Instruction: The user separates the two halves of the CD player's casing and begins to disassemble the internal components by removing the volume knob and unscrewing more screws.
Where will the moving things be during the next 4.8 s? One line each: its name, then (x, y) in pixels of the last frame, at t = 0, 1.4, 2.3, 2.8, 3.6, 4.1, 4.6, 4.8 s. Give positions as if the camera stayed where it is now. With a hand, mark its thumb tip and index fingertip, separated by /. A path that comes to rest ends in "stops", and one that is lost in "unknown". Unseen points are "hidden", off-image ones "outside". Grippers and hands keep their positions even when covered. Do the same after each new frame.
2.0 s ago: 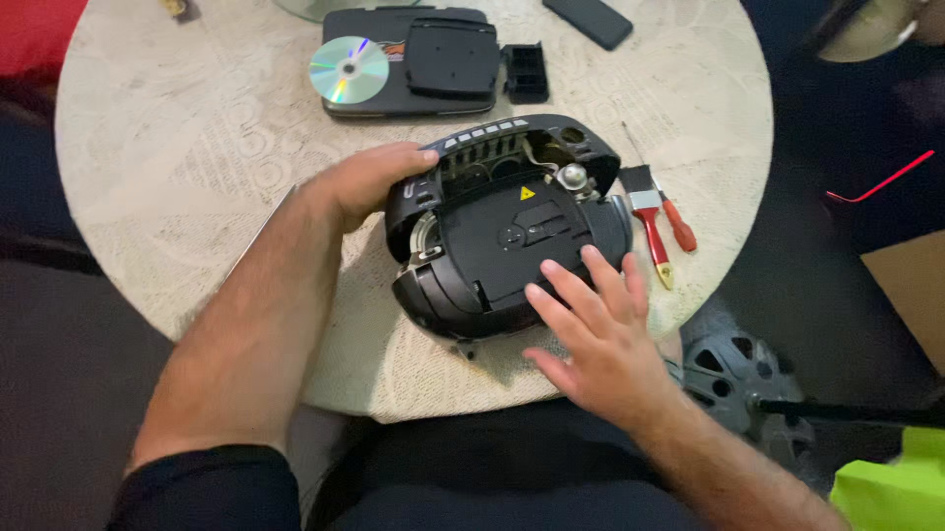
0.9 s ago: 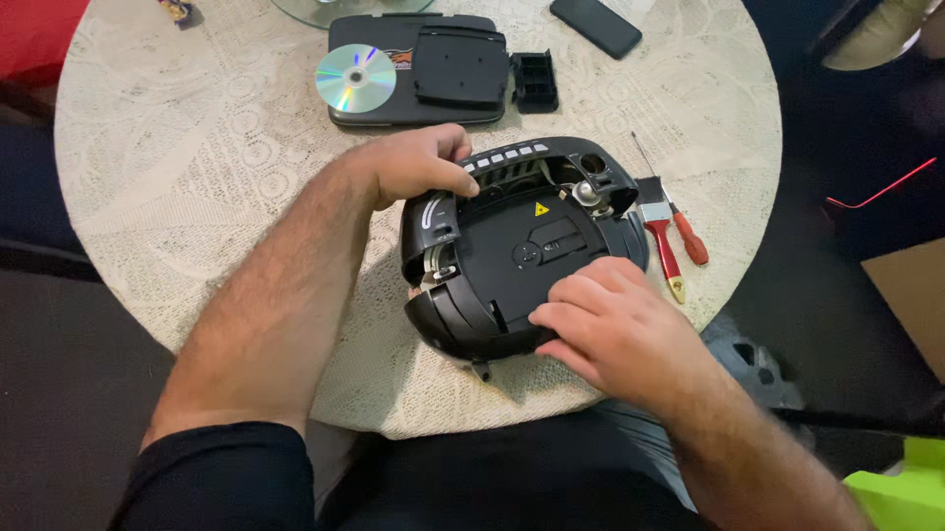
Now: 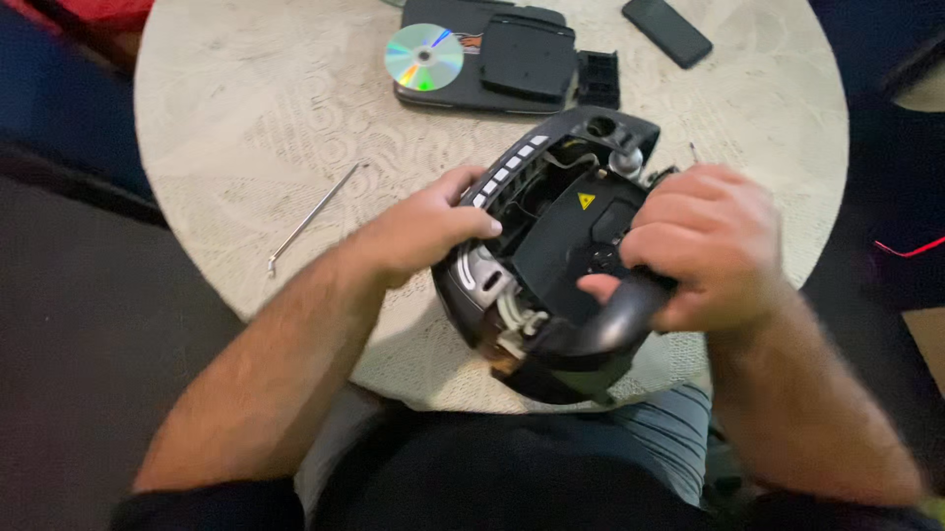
black CD player front casing with white buttons: (509, 207) (505, 282) (514, 299) (509, 298) (526, 307) (532, 318) (528, 310) (527, 312)
black CD player main body with circuit board: (598, 273) (628, 292) (649, 280) (618, 291) (648, 271) stops
left hand: (493, 225)/(508, 189) (495, 193)/(495, 155) (508, 241)/(518, 186) (505, 242)/(516, 170) (515, 243)/(535, 221) (516, 252)/(542, 198) (536, 231)/(587, 173) (535, 233)/(574, 192)
right hand: (573, 284)/(634, 266) (662, 314)/(685, 253) (693, 266)/(707, 217) (730, 331)/(717, 277) (673, 373)/(675, 344) (709, 375)/(671, 381) (656, 353)/(702, 388) (653, 372)/(689, 355)

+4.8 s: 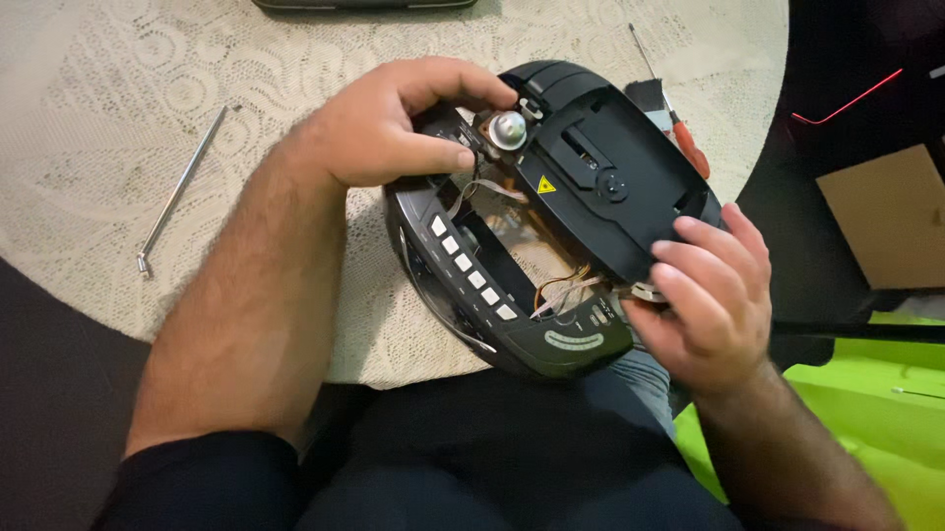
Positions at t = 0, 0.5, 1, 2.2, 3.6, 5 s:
left hand: (467, 163)/(507, 101) (468, 165)/(509, 151) (477, 170)/(518, 139) (459, 211)/(493, 163) (461, 209)/(489, 163) (456, 190)/(515, 120)
right hand: (625, 301)/(664, 277) (626, 296)/(629, 255) (611, 299)/(624, 256) (601, 274)/(593, 275) (596, 269)/(600, 264) (635, 269)/(627, 265)

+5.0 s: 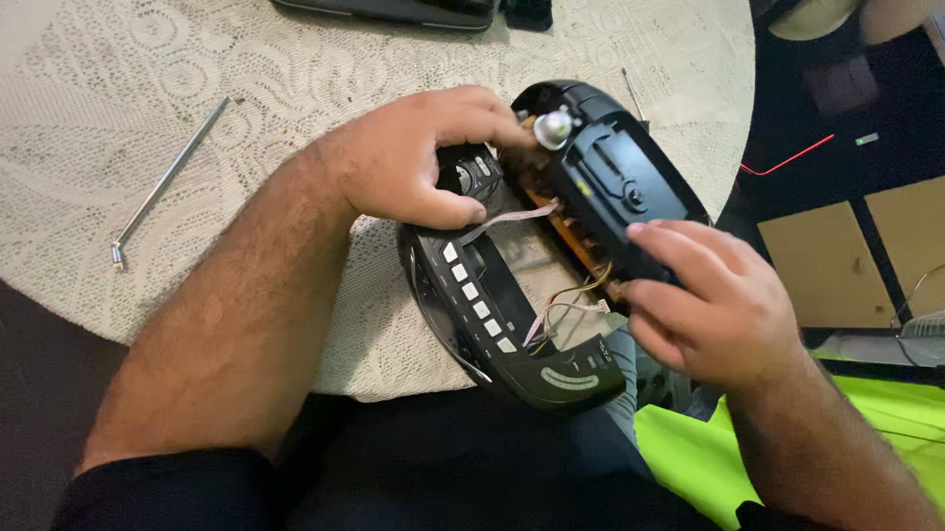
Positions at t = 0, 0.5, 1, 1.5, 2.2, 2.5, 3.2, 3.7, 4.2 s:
left hand: (473, 208)/(534, 148) (469, 210)/(531, 140) (466, 214)/(527, 140) (467, 212)/(520, 160) (470, 211)/(528, 167) (472, 211)/(528, 166) (469, 214)/(522, 171) (470, 212)/(534, 163) (471, 210)/(544, 157)
right hand: (634, 296)/(626, 292) (599, 272)/(580, 243) (557, 266)/(559, 245) (566, 258)/(565, 253) (569, 253)/(565, 243) (577, 253)/(568, 247) (573, 258)/(562, 238) (620, 323)/(611, 308) (625, 313)/(731, 276)

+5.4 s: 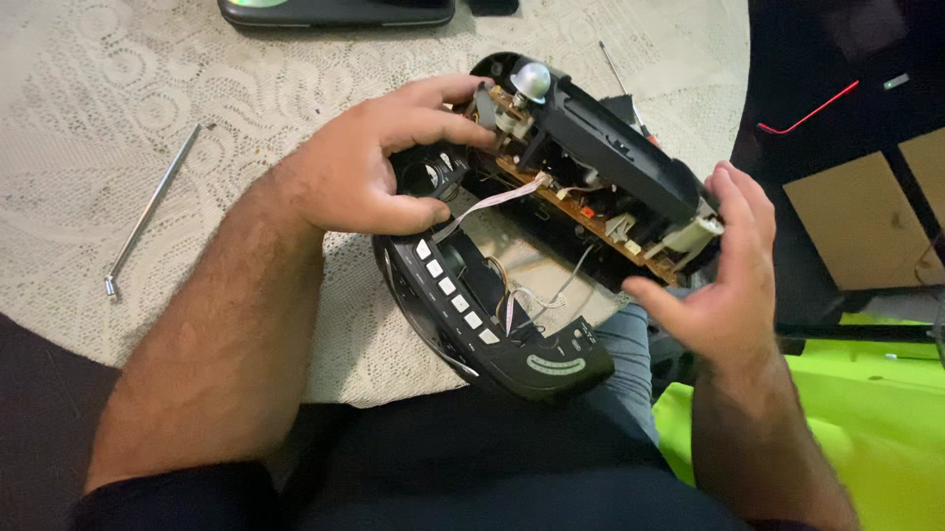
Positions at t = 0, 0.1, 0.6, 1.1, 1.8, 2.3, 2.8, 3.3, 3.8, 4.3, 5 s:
black CD player main body with circuit board: (598, 180) (602, 178) (580, 188) (561, 183) (562, 183) (562, 183) (560, 185) (567, 184) (566, 184) (561, 188) (560, 190)
left hand: (434, 207)/(488, 144) (436, 210)/(489, 142) (431, 212)/(463, 113) (428, 210)/(449, 125) (437, 214)/(456, 158) (435, 213)/(452, 137) (430, 209)/(443, 109) (430, 206)/(440, 44) (427, 207)/(437, 69) (427, 210)/(434, 83) (428, 211)/(433, 58)
right hand: (629, 288)/(719, 173) (630, 298)/(737, 166) (563, 198)/(543, 179) (564, 196)/(549, 181) (593, 195)/(557, 180) (582, 194)/(555, 185) (524, 192)/(513, 140) (502, 136)/(471, 122) (498, 148)/(471, 122) (477, 109)/(510, 104) (480, 114)/(509, 112)

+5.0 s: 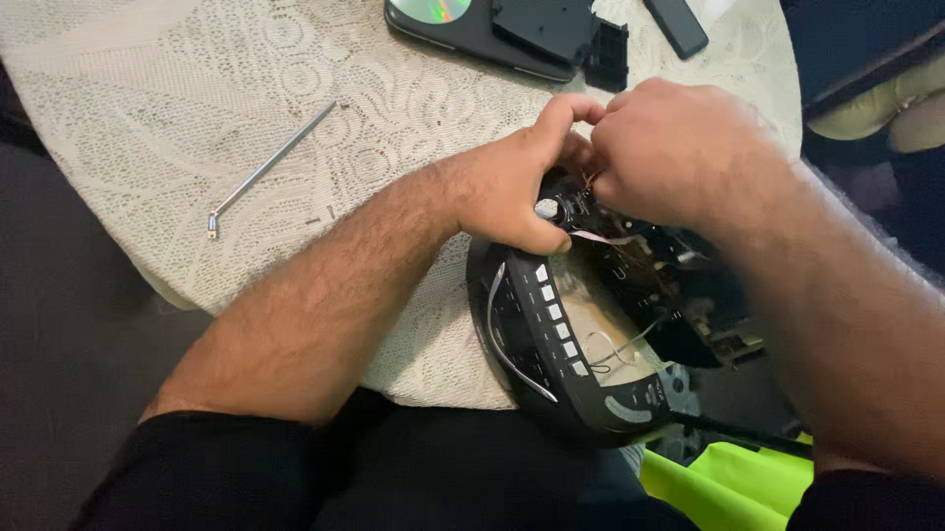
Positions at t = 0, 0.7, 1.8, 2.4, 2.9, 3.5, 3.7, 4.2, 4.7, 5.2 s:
black CD player front casing with white buttons: (555, 310) (558, 309) (575, 303) (573, 303) (570, 304) (567, 304) (566, 306) (529, 335) (533, 341) (493, 326)
left hand: (558, 240)/(605, 115) (558, 240)/(598, 199) (559, 231)/(602, 218) (575, 228)/(602, 210) (572, 228)/(600, 210) (572, 232)/(599, 209) (571, 237)/(599, 210) (549, 237)/(564, 227) (563, 229)/(528, 139) (502, 378)/(454, 262)
right hand: (616, 171)/(637, 176) (687, 352)/(716, 227) (780, 277)/(752, 280) (703, 329)/(693, 283) (679, 314)/(695, 298) (680, 321)/(700, 300) (699, 340)/(711, 331) (716, 468)/(728, 428) (559, 469)/(553, 405) (569, 470)/(558, 422)

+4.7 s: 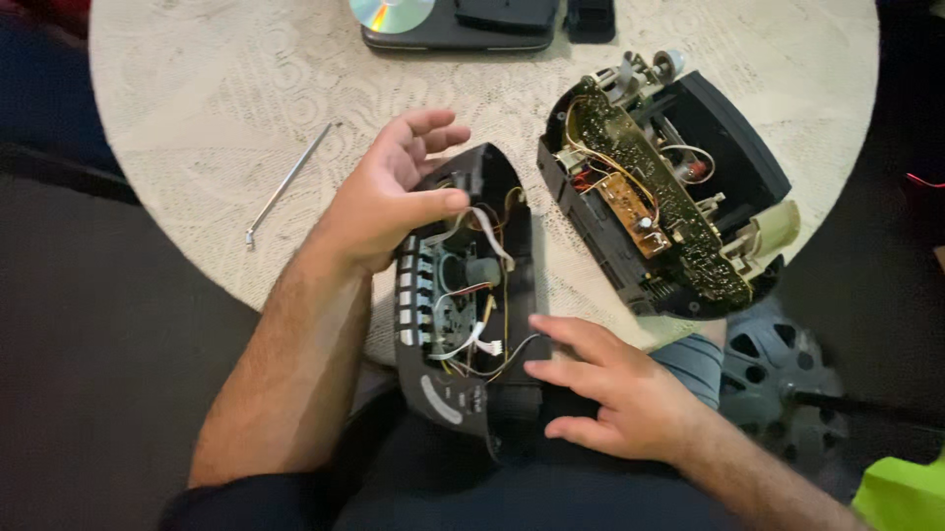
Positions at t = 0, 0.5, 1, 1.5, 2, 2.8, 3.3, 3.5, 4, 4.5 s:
black CD player front casing with white buttons: (465, 302) (464, 298) (489, 297) (434, 290) (338, 257) (206, 108) (204, 107) (212, 100) stops
black CD player main body with circuit board: (664, 189) (664, 189) (664, 189) (664, 189) (664, 189) (664, 189) (664, 189) (664, 189) (664, 189) (659, 210)
left hand: (468, 194)/(452, 118) (451, 340)/(427, 245) (478, 366)/(429, 242) (380, 349)/(385, 258) (274, 294)/(275, 223) (126, 89)/(174, 39) (159, 85)/(137, 15) (175, 68)/outside (540, 99)/(528, 56) (567, 129)/(559, 89)
right hand: (545, 432)/(530, 369) (554, 433)/(537, 386) (548, 469)/(527, 374) (550, 485)/(521, 397) (573, 434)/(550, 380) (590, 404)/(563, 382) (601, 408)/(562, 380) (652, 454)/(591, 397) (771, 332)/(855, 264) (664, 329)/(799, 234)

